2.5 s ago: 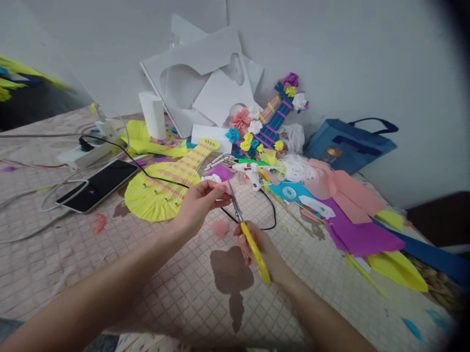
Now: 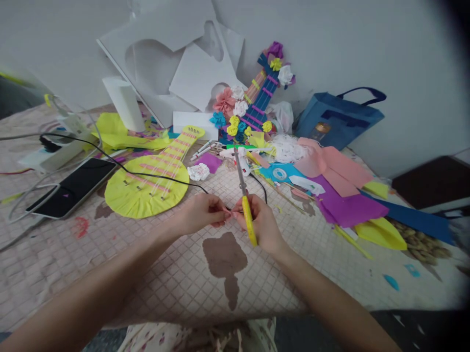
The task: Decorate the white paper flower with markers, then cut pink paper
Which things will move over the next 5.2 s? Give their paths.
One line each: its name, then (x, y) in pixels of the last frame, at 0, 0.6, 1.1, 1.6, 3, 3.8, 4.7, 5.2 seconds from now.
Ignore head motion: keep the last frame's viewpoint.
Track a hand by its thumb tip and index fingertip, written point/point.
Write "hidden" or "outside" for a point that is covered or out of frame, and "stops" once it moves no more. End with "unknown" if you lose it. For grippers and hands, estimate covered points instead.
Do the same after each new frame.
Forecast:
yellow and red handled scissors: (245, 199) (246, 199) (246, 199) (254, 193) (254, 194) (252, 195) (247, 199) (256, 193)
left hand: (233, 216)/(227, 218) (230, 203)/(227, 217) (235, 209)/(230, 213) (230, 211)/(222, 205) (236, 210)/(227, 211) (237, 210)/(229, 203) (237, 217)/(230, 205) (240, 216)/(232, 213)

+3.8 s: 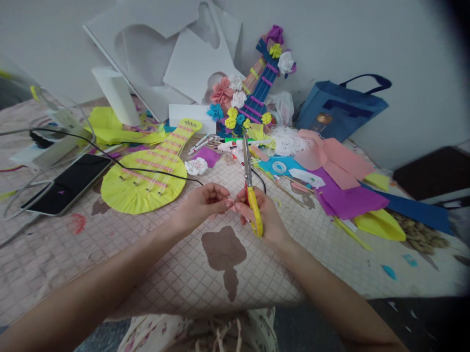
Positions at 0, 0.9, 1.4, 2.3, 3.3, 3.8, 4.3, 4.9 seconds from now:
left hand: (235, 203)/(227, 197) (235, 211)/(228, 199) (238, 209)/(230, 207) (238, 207)/(234, 213) (237, 203)/(235, 211) (238, 205)/(231, 211) (234, 201)/(228, 207) (231, 195)/(226, 205)
right hand: (233, 206)/(240, 199) (230, 209)/(241, 201) (236, 201)/(244, 195) (236, 200)/(244, 195) (238, 199)/(245, 195) (238, 198)/(244, 197) (234, 205)/(241, 199) (232, 209)/(238, 201)

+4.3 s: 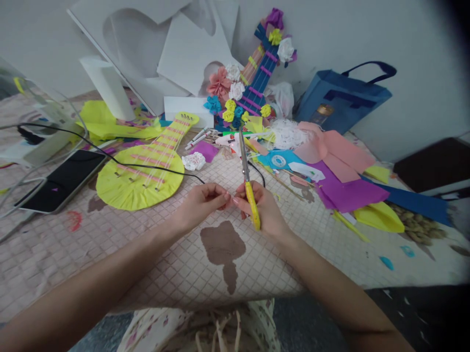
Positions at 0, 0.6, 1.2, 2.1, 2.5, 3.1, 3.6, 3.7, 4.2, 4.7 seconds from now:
yellow and red handled scissors: (248, 183) (245, 187) (247, 192) (236, 201) stops
small pink paper piece: (231, 200) (226, 202) (216, 184) (209, 180) (211, 179) (200, 159) (210, 175) stops
left hand: (232, 196)/(227, 202) (229, 190)/(224, 200) (220, 179)/(214, 185) (213, 171)/(205, 178) (214, 173)/(206, 180) (202, 161)/(198, 168) (213, 173)/(207, 178) stops
right hand: (232, 200)/(240, 193) (231, 203)/(236, 196) (232, 200)/(234, 202) (225, 210)/(229, 215) (226, 208)/(229, 215) (227, 204)/(229, 212) (226, 210)/(228, 215) (226, 210)/(228, 214) (224, 212)/(231, 215) (225, 210)/(236, 214)

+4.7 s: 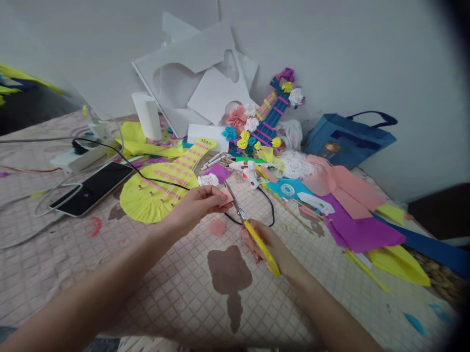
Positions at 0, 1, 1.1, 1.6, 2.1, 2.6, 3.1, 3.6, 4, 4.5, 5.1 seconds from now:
yellow and red handled scissors: (248, 225) (263, 210) (262, 210) (263, 209) (262, 207) (264, 209) (259, 211) (260, 214) (247, 223) stops
small pink paper piece: (226, 197) (240, 218) (240, 219) (243, 223) (240, 220) (240, 224) (238, 220) (230, 204) (224, 192) stops
left hand: (230, 197)/(222, 201) (241, 219)/(232, 224) (243, 222)/(233, 226) (248, 231)/(242, 224) (242, 213)/(234, 214) (244, 223)/(235, 225) (243, 218)/(233, 223) (237, 206)/(227, 209) (228, 194)/(220, 199) stops
right hand: (237, 234)/(246, 239) (241, 224)/(249, 220) (242, 223)/(249, 220) (244, 221)/(251, 219) (244, 222)/(249, 218) (246, 218)/(250, 220) (241, 226)/(248, 221) (249, 219)/(247, 224) (237, 231)/(242, 237) (236, 236)/(245, 238) (235, 235)/(245, 239)

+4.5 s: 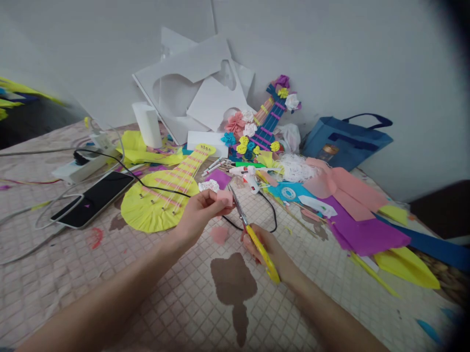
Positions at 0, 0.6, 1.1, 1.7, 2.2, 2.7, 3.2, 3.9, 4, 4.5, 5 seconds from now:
left hand: (229, 201)/(220, 205) (230, 201)/(220, 204) (230, 201)/(220, 204) (226, 194)/(222, 202) stops

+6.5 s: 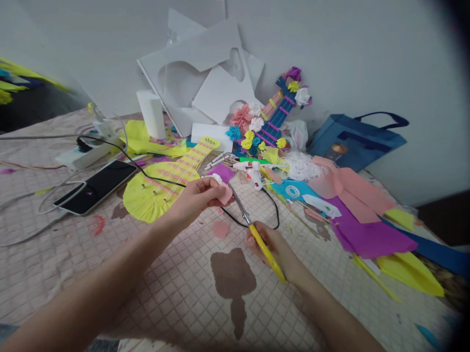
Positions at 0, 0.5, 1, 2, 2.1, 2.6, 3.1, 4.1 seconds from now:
yellow and red handled scissors: (252, 228) (257, 218) (272, 212) (251, 227) (250, 227) (247, 228) (247, 228) (276, 212)
small pink paper piece: (225, 196) (230, 201) (246, 219) (227, 193) (226, 192) (224, 192) (224, 192) (244, 218)
left hand: (227, 188)/(218, 193) (231, 191)/(223, 198) (247, 213)/(240, 221) (232, 193)/(226, 198) (232, 193)/(224, 197) (231, 193)/(223, 198) (230, 192)/(223, 197) (251, 221)/(242, 225)
right hand: (242, 239)/(254, 244) (248, 230)/(249, 235) (246, 226)/(252, 222) (239, 235)/(248, 240) (238, 236)/(247, 240) (236, 239)/(245, 241) (235, 236)/(246, 242) (251, 224)/(256, 221)

